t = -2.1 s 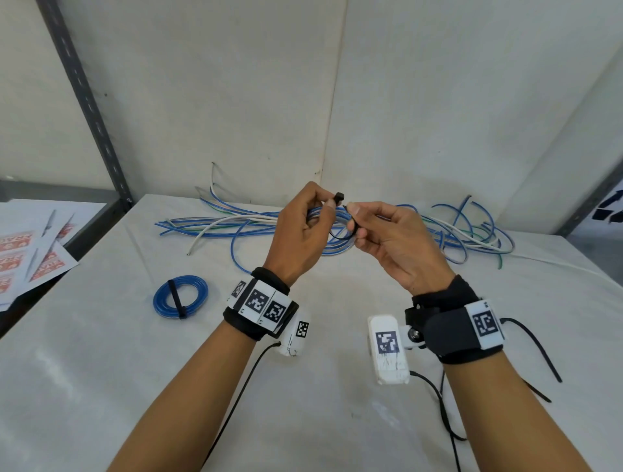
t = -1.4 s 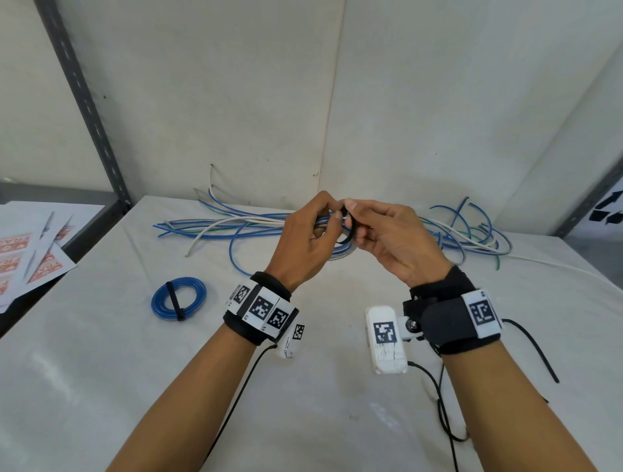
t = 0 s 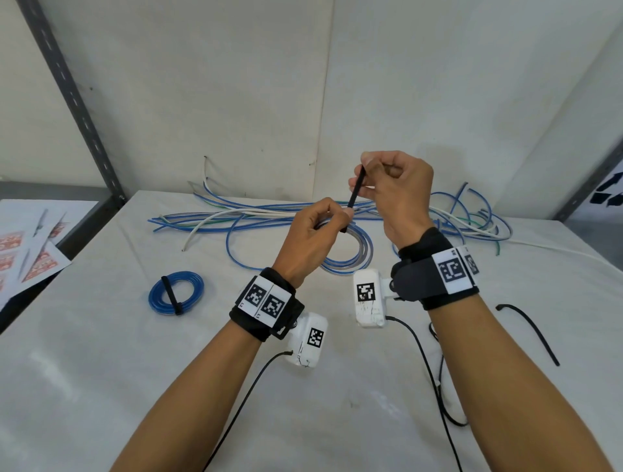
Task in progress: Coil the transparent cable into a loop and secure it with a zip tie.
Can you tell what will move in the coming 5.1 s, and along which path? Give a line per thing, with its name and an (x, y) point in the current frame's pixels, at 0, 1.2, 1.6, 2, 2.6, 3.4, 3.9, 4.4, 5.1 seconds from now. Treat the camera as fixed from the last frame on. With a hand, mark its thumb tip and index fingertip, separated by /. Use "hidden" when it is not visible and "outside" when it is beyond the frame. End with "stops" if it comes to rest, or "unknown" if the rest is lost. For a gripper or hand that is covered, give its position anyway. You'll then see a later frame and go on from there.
transparent blue-tinted cable: (347, 249) (287, 234) (200, 269) (242, 231) (267, 238) (268, 247) (270, 252) (277, 273) (251, 283)
black zip tie: (355, 192) (272, 204) (174, 230) (223, 194) (248, 209) (250, 217) (251, 216) (276, 196) (243, 204)
left hand: (348, 212)/(343, 229) (268, 200)/(283, 212) (205, 199)/(247, 228) (214, 223)/(224, 213) (243, 223)/(246, 207) (247, 215)/(245, 204) (249, 203)/(257, 228) (273, 206)/(288, 226) (255, 218)/(267, 240)
right hand: (369, 158)/(364, 163) (317, 207)/(301, 215) (236, 225)/(225, 230) (295, 197)/(279, 205) (309, 209)/(292, 209) (308, 212)/(295, 221) (307, 195)/(281, 215) (291, 201)/(286, 201) (265, 205)/(261, 205)

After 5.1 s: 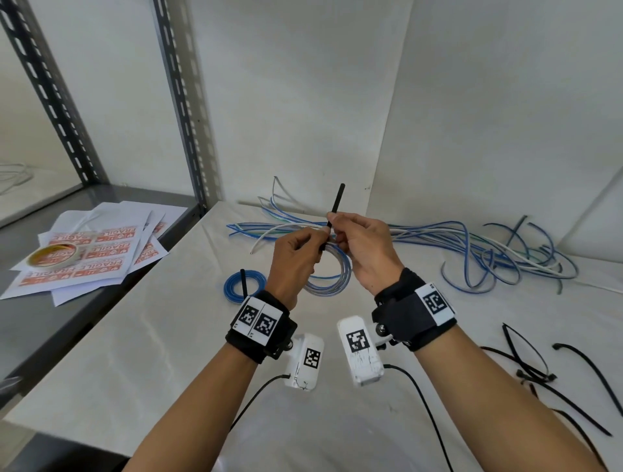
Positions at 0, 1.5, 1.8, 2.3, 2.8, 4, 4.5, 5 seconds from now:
transparent blue-tinted cable: (328, 271) (235, 276) (261, 275) stops
black zip tie: (334, 210) (254, 252) (292, 233) stops
transparent blue-tinted cable: (314, 276) (314, 276) (305, 275) (376, 170) (444, 149) (392, 234) (412, 194) (374, 184)
left hand: (322, 229)/(329, 248) (233, 263)/(234, 263) (279, 210)/(284, 211) (331, 152)/(324, 174) (313, 151)/(316, 171) (371, 209)/(364, 225) (370, 210)/(357, 230) (320, 187)/(326, 209)
right hand: (331, 218)/(327, 219) (254, 279)/(274, 288) (328, 289)/(333, 278) (381, 224)/(391, 225) (521, 156)/(510, 159) (398, 215)/(402, 195) (433, 203)/(427, 207) (374, 217)/(371, 217)

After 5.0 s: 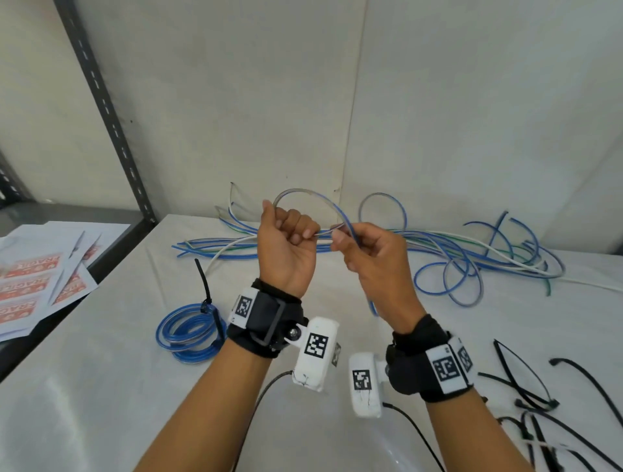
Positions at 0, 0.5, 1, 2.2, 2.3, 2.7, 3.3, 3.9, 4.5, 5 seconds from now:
transparent blue-tinted cable: (326, 202) (347, 250) (350, 256) (357, 234) (353, 234) (340, 263) (321, 231) (337, 261) (333, 253) (345, 279)
left hand: (271, 199)/(279, 227) (314, 227)/(331, 242) (325, 213)/(313, 242) (313, 211)/(328, 235) (311, 211)/(329, 230) (343, 233)/(351, 238) (313, 212)/(321, 214) (318, 210)/(335, 252) (325, 217)/(312, 244) (335, 240)/(329, 263)
right hand: (338, 233)/(334, 234) (357, 246)/(362, 260) (374, 222)/(367, 227) (361, 232)/(379, 210) (364, 230)/(380, 209) (361, 241)/(362, 235) (359, 240)/(360, 235) (355, 249)/(359, 246) (364, 241)/(364, 237) (352, 257)/(347, 253)

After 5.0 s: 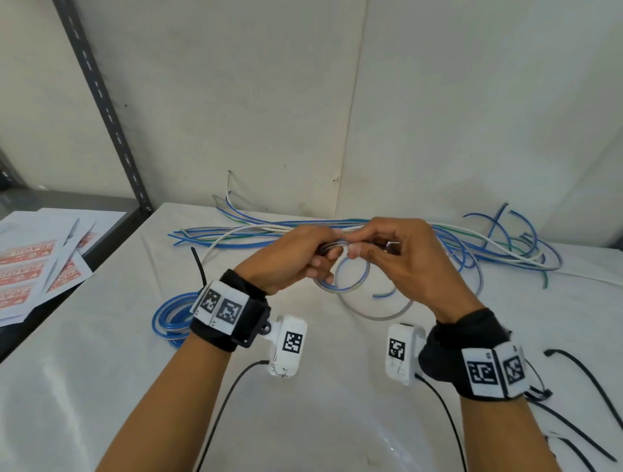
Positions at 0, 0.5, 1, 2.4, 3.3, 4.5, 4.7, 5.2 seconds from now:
transparent blue-tinted cable: (344, 268) (320, 211) (319, 209) (322, 210) (328, 212) (332, 233) (334, 228) (334, 223)
left hand: (334, 229)/(327, 252) (292, 184)/(293, 206) (288, 178)/(282, 207) (286, 169)/(290, 204) (300, 175)/(308, 204) (311, 192)/(321, 221) (317, 184)/(318, 217) (308, 191)/(321, 213)
right hand: (351, 246)/(346, 242) (345, 217)/(345, 198) (355, 215)/(353, 205) (351, 215)/(353, 185) (352, 210)/(354, 191) (359, 217)/(352, 204) (368, 217)/(357, 203) (364, 213)/(362, 198)

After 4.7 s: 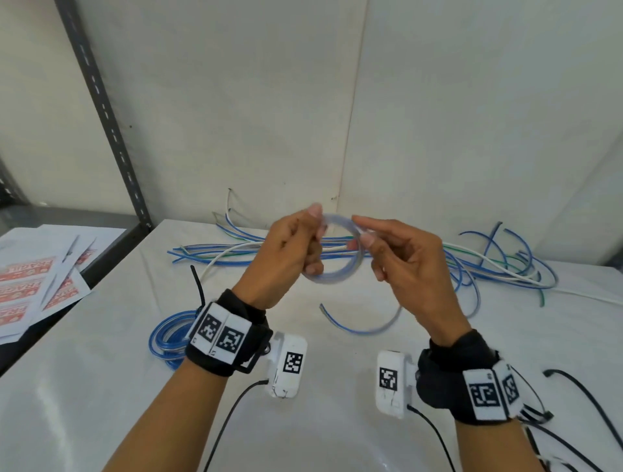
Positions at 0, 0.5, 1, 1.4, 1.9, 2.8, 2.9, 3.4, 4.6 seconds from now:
transparent blue-tinted cable: (332, 248) (332, 243) (329, 227) (343, 268) (326, 232) (329, 229) (333, 247) (336, 246) (392, 324)
left hand: (316, 205)/(317, 238) (306, 211)/(320, 234) (291, 192)/(302, 223) (331, 215)/(333, 255) (288, 194)/(304, 228) (289, 196)/(306, 226) (303, 199)/(321, 238) (313, 200)/(310, 236) (387, 270)/(386, 305)
right hand: (365, 237)/(355, 224) (361, 234)/(359, 220) (368, 231)/(364, 220) (364, 238)/(355, 230) (355, 230)/(355, 209) (350, 231)/(361, 201) (358, 234)/(357, 207) (365, 227)/(365, 224) (412, 309)/(393, 281)

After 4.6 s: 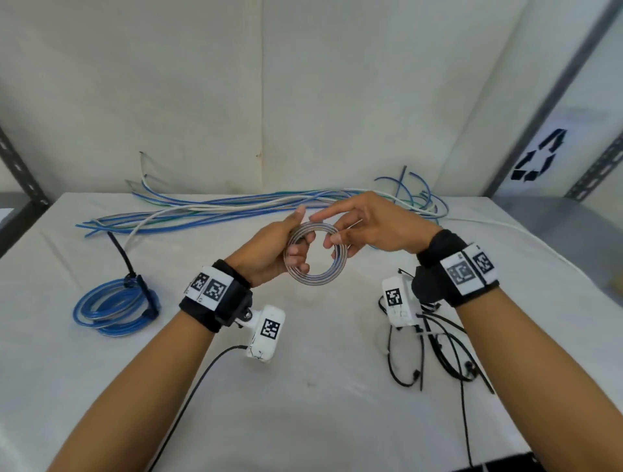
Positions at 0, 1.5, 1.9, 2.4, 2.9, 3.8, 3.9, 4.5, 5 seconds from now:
transparent blue-tinted cable: (315, 253) (254, 204) (255, 215) (256, 206) (258, 204) (271, 209) (273, 210) (285, 230) (287, 245)
black zip tie: hidden (280, 185) (273, 186) (265, 184) (268, 188) (274, 188) (282, 183) (291, 173) (297, 187)
left hand: (307, 208)/(308, 238) (235, 171)/(244, 198) (247, 179)/(254, 194) (247, 165)/(263, 178) (253, 169)/(270, 173) (264, 176)/(277, 186) (272, 180)/(285, 192) (290, 187)/(286, 216) (293, 207)/(293, 226)
right hand: (329, 238)/(313, 217) (275, 205)/(273, 218) (267, 199)/(264, 207) (274, 175)/(265, 208) (275, 178)/(271, 211) (276, 170)/(271, 173) (286, 161)/(282, 160) (299, 145)/(296, 148) (302, 161)/(299, 161)

